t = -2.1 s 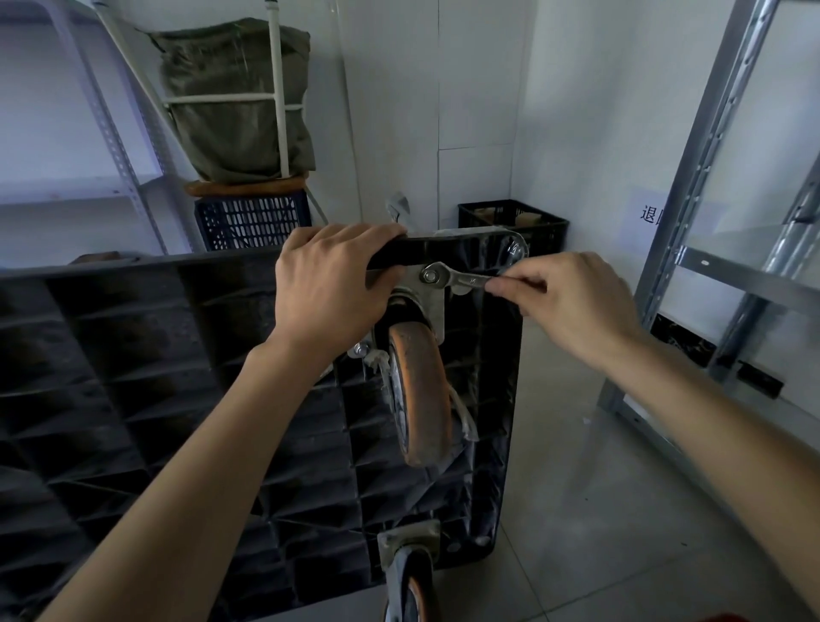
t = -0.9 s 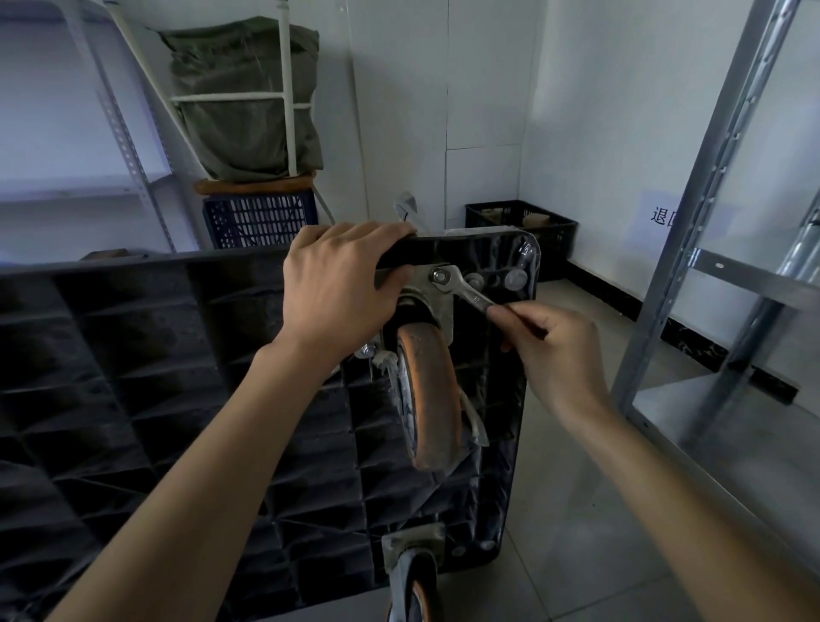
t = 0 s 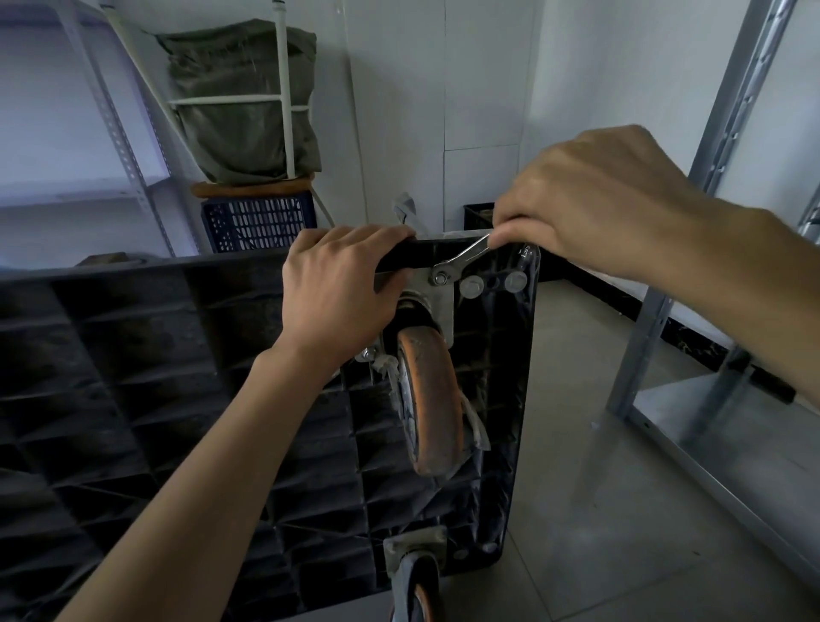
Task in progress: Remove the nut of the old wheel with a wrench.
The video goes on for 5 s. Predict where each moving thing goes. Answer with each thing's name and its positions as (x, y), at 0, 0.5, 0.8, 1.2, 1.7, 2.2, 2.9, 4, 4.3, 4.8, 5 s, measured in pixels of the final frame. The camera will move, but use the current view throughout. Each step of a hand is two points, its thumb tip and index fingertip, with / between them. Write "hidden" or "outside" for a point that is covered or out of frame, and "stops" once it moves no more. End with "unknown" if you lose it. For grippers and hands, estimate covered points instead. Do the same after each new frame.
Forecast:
silver open-end wrench: (471, 254) (482, 297) (476, 306) (474, 308) (477, 267) (492, 268) (478, 304) (483, 297) (474, 308) (480, 280) (470, 252)
right hand: (485, 230)/(495, 224) (508, 303)/(500, 317) (493, 319)/(486, 342) (492, 323)/(481, 335) (495, 250)/(498, 251) (523, 259)/(515, 260) (495, 314)/(485, 324) (508, 303)/(503, 309) (490, 321)/(479, 333) (501, 278)/(505, 281) (480, 230)/(497, 227)

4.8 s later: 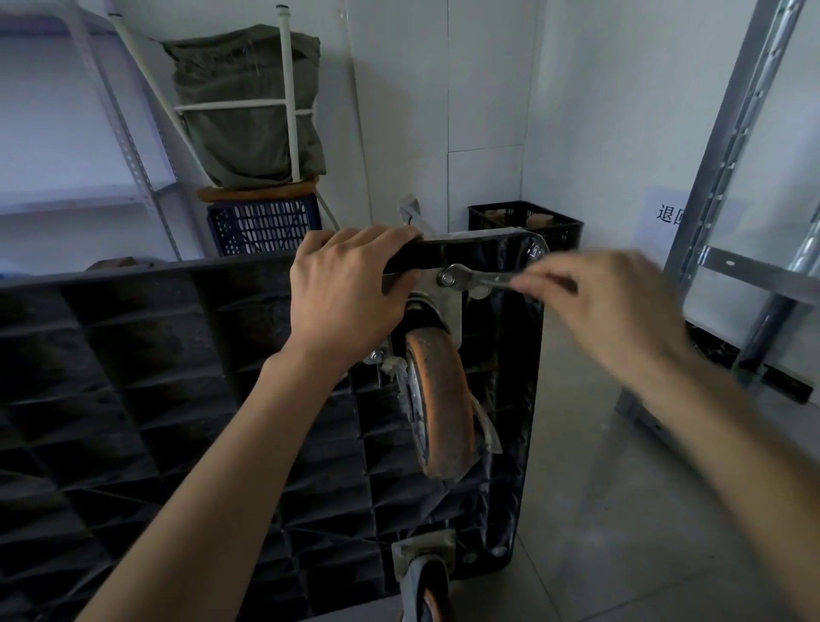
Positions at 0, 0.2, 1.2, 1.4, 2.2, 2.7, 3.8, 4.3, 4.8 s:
silver open-end wrench: (488, 280) (478, 251) (474, 317) (470, 311) (471, 252) (511, 269) (483, 298) (467, 248) (507, 255)
right hand: (510, 277)/(514, 281) (488, 229)/(506, 226) (492, 335)/(480, 346) (488, 331)/(473, 347) (470, 228)/(488, 216) (535, 275)/(524, 290) (499, 305)/(496, 312) (466, 223)/(478, 212) (536, 260)/(525, 263)

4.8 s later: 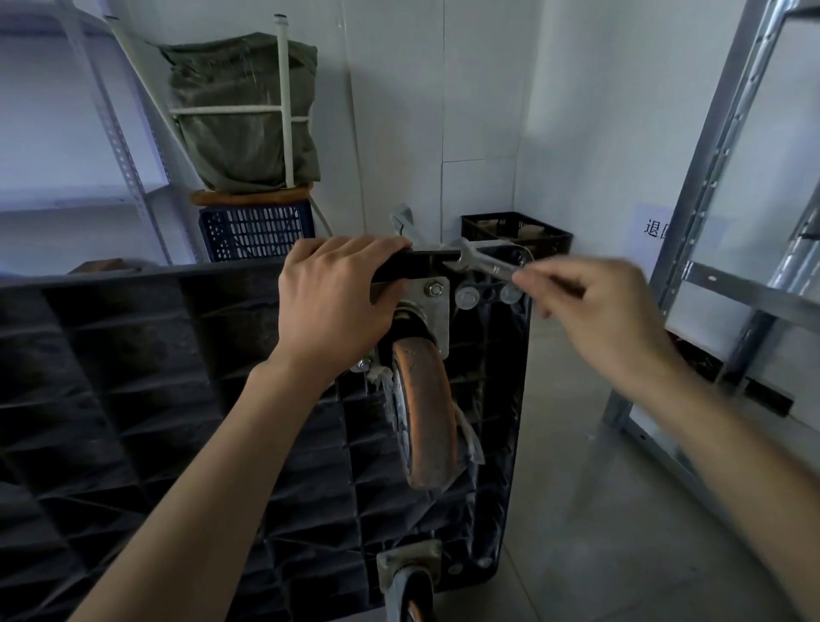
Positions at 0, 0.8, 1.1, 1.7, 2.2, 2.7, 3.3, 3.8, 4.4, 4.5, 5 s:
silver open-end wrench: (493, 267) (465, 319) (477, 297) (469, 270) (509, 244) (534, 257) (521, 279) (520, 284) (513, 292) (513, 294) (508, 302)
left hand: (398, 277)/(397, 240) (401, 276)/(399, 237) (401, 276)/(399, 239) (400, 277)/(399, 238) (407, 281)/(413, 235) (433, 292)/(452, 279) (430, 296)/(444, 280) (432, 295)/(437, 272) (436, 298)/(448, 283) (436, 299)/(443, 278) (439, 299)/(441, 281)
right hand: (521, 272)/(511, 275) (483, 334)/(472, 340) (497, 298)/(497, 302) (487, 246)/(492, 251) (536, 244)/(530, 254) (558, 267)/(541, 284) (545, 291)/(531, 308) (543, 295)/(531, 316) (535, 302)/(537, 331) (535, 305)/(535, 334) (533, 314)/(516, 326)

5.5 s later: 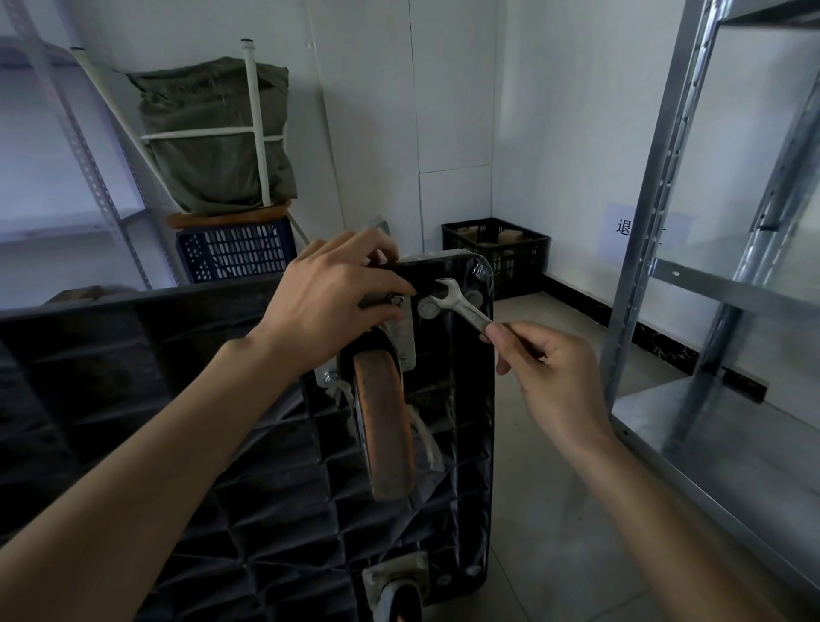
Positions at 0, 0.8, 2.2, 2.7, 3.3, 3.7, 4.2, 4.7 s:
silver open-end wrench: (470, 313) (472, 316) (471, 325) (468, 331) (470, 330) (474, 324) (475, 327) (475, 347)
small metal hex nut: (397, 300) (397, 300) (397, 302) (397, 301) (396, 288) (396, 257) stops
left hand: (400, 311)/(409, 288) (410, 313)/(410, 287) (399, 310)/(399, 287) (400, 313)/(400, 291) (399, 296)/(395, 279) (398, 254)/(404, 246) (393, 246)/(404, 244) (381, 288)/(375, 241)
right hand: (495, 325)/(483, 341) (496, 327)/(482, 340) (494, 337)/(482, 352) (492, 342)/(478, 355) (496, 344)/(482, 355) (498, 338)/(483, 350) (500, 340)/(485, 355) (500, 358)/(485, 371)

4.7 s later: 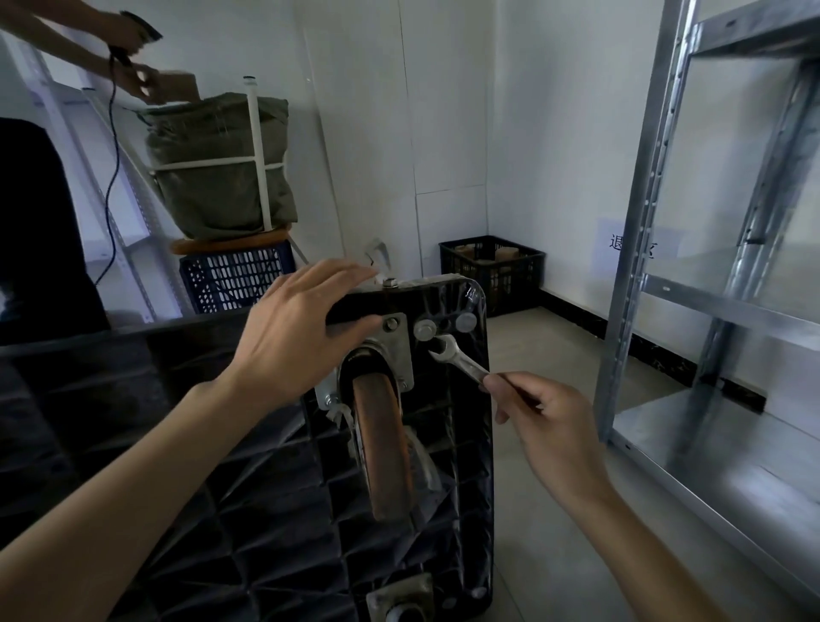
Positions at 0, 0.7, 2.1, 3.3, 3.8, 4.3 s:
silver open-end wrench: (469, 367) (436, 406) (434, 394) (421, 411) (407, 416) (436, 383)
right hand: (493, 378)/(479, 390) (457, 413)/(455, 442) (453, 394)/(452, 407) (437, 427)/(422, 437) (408, 433)/(400, 461) (460, 367)/(461, 380)

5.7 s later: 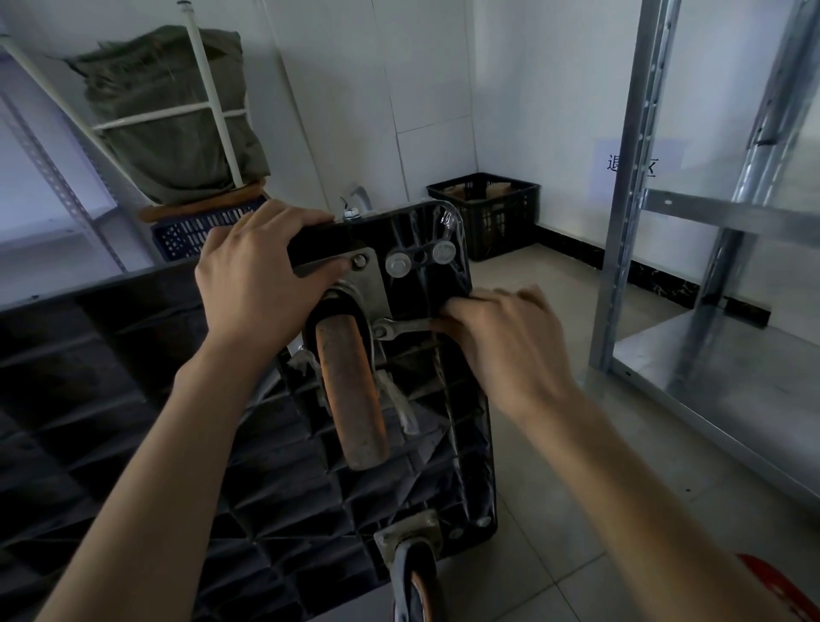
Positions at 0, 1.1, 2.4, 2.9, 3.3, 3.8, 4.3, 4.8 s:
silver open-end wrench: (413, 326) (410, 345) (401, 356) (413, 322) (430, 329) (411, 353) (429, 306) (410, 348)
right hand: (445, 311)/(441, 321) (426, 347)/(424, 364) (415, 368)/(400, 384) (439, 298)/(439, 315) (452, 326)/(449, 334) (431, 363)/(418, 374) (447, 291)/(449, 299) (431, 346)/(424, 353)

